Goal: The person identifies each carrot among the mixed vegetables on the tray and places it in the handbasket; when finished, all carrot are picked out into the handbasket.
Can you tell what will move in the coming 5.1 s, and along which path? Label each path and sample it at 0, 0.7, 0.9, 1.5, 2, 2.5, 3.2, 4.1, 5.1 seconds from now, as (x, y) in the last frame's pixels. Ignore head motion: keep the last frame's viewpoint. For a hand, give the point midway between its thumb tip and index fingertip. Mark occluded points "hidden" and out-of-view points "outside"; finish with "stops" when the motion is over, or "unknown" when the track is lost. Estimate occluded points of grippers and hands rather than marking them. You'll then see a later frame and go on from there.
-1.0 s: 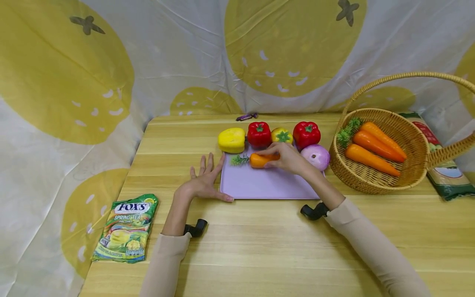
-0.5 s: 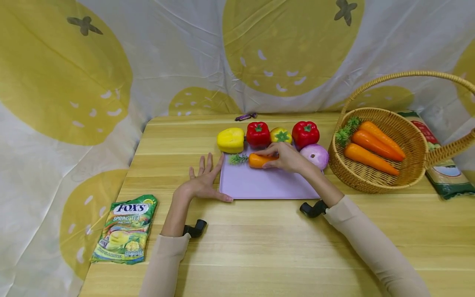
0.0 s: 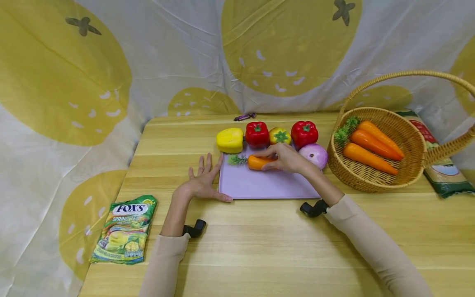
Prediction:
orange carrot with green leaves: (263, 163) (269, 164) (274, 162) (320, 141) (356, 133) (368, 137) (374, 142) (367, 156) (366, 156)
right hand: (254, 162) (260, 163) (265, 160) (312, 140) (349, 130) (365, 131) (368, 137) (357, 148) (355, 142)

